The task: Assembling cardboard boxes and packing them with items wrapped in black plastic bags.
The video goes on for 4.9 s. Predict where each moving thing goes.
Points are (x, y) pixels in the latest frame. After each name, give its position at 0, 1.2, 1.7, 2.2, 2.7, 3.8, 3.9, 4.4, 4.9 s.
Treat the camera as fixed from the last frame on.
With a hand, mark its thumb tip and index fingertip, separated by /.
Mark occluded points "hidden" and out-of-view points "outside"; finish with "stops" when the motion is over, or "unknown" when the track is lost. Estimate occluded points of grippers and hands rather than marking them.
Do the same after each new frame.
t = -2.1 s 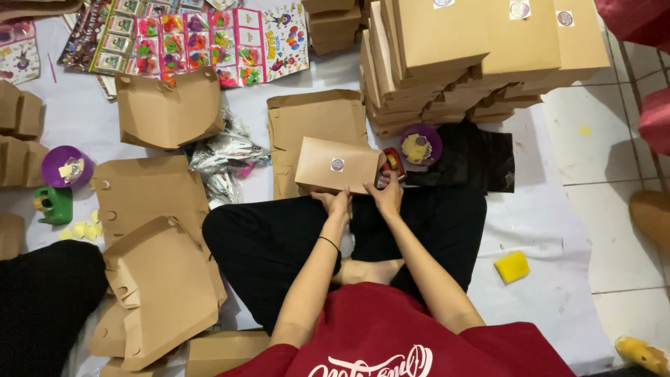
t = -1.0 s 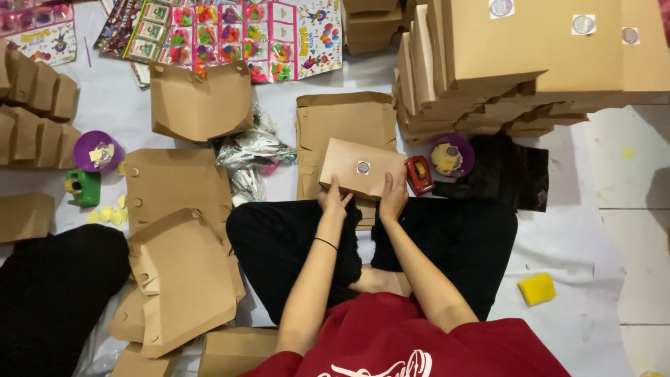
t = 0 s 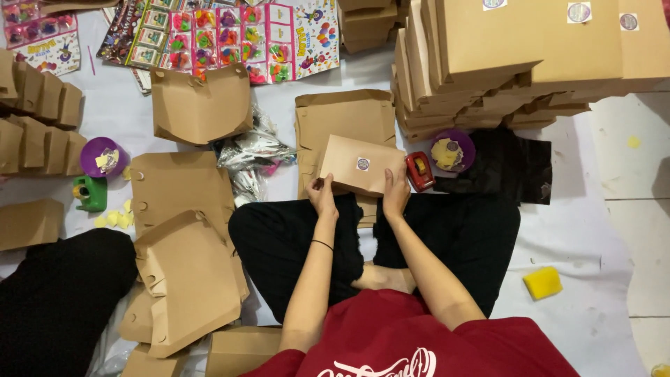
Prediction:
left hand: (330, 172)/(315, 178) (335, 174)/(332, 150) (337, 185)/(331, 166) (357, 181)/(365, 162) (357, 182)/(371, 166) (363, 174)/(379, 160) stops
right hand: (387, 169)/(403, 161) (395, 171)/(401, 164) (400, 160)/(404, 155) (386, 183)/(389, 162) (398, 175)/(388, 161) (426, 178)/(427, 175) stops

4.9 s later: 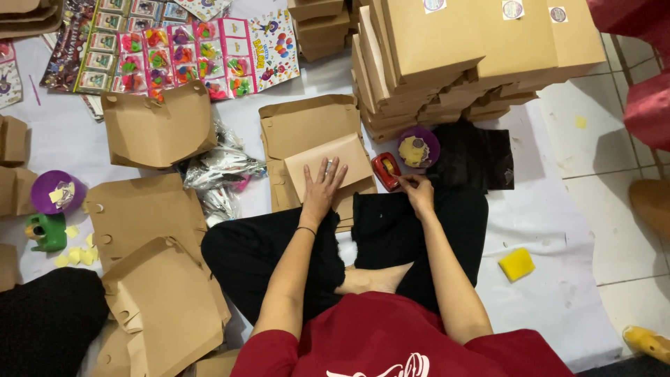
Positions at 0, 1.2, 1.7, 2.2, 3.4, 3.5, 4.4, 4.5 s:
right hand: (399, 178)/(400, 178) (402, 183)/(413, 176) (400, 183)/(407, 177) (402, 185)/(409, 179) (365, 193)/(362, 189) (360, 194)/(362, 188) (356, 172)/(366, 181) (356, 175)/(367, 180)

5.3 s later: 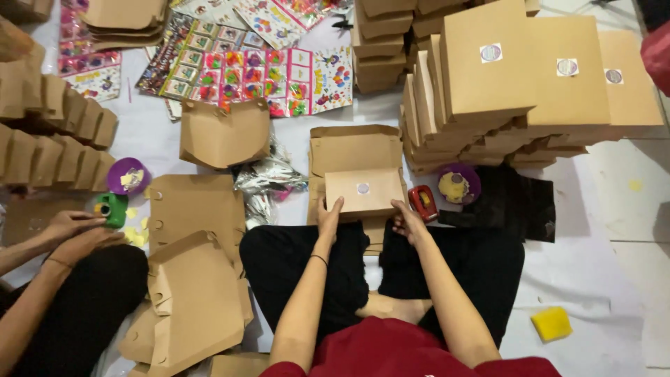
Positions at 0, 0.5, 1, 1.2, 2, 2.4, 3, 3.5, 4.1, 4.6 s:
closed brown cardboard box with round sticker: (363, 193) (366, 208) (365, 214) stops
left hand: (344, 194)/(324, 193) (342, 200)/(328, 198) (347, 196)/(326, 193) (364, 223)/(368, 210) (363, 223)/(367, 214) (362, 222)/(367, 215) (363, 223)/(368, 217) (363, 223)/(368, 217) (366, 223)/(368, 220) (368, 225)/(374, 219)
right hand: (391, 200)/(395, 210) (392, 224)/(404, 194) (377, 224)/(379, 207) (379, 224)/(381, 203) (376, 224)/(387, 214) stops

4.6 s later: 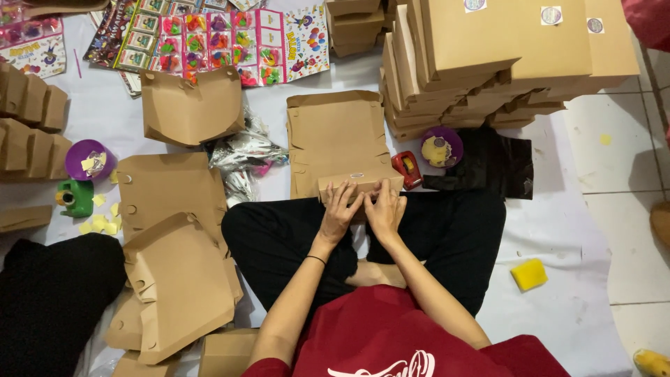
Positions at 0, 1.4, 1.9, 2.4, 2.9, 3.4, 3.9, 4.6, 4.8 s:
closed brown cardboard box with round sticker: (359, 186) (361, 184) (361, 187) (354, 194) (363, 199) (368, 197) (398, 188) (624, 9) (622, 8)
left hand: (357, 199)/(363, 192) (364, 201)/(360, 196) (353, 192)/(324, 177) (343, 185)/(335, 191) (350, 190)/(341, 194) (355, 190)/(346, 193) (381, 176)/(369, 177) (281, 183)/(281, 183) (288, 183)/(277, 181)
right hand: (364, 196)/(375, 187) (391, 187)/(393, 196) (381, 188)/(390, 175) (405, 179)/(385, 174) (419, 177)/(387, 179) (418, 182)/(408, 164) (427, 206)/(430, 180) (655, 31)/(640, 33) outside/(640, 28)

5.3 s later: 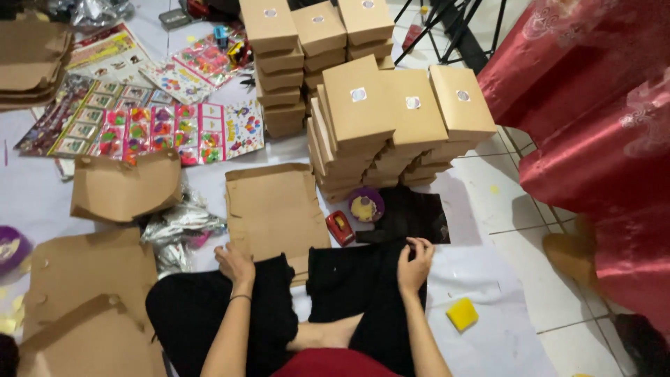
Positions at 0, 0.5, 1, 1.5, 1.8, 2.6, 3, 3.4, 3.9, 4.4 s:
unfolded brown cardboard box blank: (275, 221) (275, 221) (275, 212) (279, 219) (277, 201) (277, 264) (276, 275) (279, 278) (284, 276) (285, 277)
left hand: (251, 255)/(232, 245) (240, 241)/(229, 242) (245, 238)/(238, 227) (237, 246)/(233, 234) (237, 245)/(225, 239) (265, 264)/(250, 247) (255, 224)/(269, 221) (230, 223)/(236, 225) (208, 222)/(212, 229) (214, 227)/(217, 234)
right hand: (406, 248)/(407, 241) (371, 258)/(367, 257) (258, 256)/(274, 238) (279, 245)/(275, 244) (286, 233)/(284, 230) (264, 212)/(259, 174) (278, 234)/(276, 231) (307, 228)/(301, 213) (332, 215)/(314, 214) (322, 238)/(312, 213)

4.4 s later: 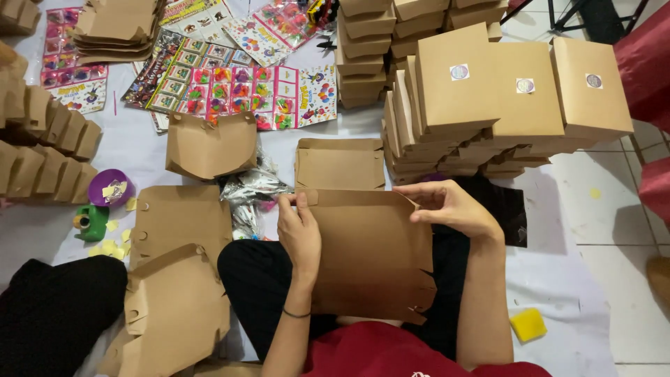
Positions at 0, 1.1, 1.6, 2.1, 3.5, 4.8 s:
unfolded brown cardboard box blank: (368, 257) (354, 248) (363, 237) (350, 225) (339, 201) (381, 157)
left hand: (301, 195)/(301, 202) (281, 184)/(285, 188) (311, 196)/(310, 198) (290, 187)/(294, 199) (287, 200)/(292, 209) (313, 231)/(318, 220)
right hand: (409, 222)/(399, 193) (398, 211)/(385, 227) (414, 188)/(406, 192) (426, 207)/(407, 216) (416, 196)/(397, 207) (410, 196)/(406, 201)

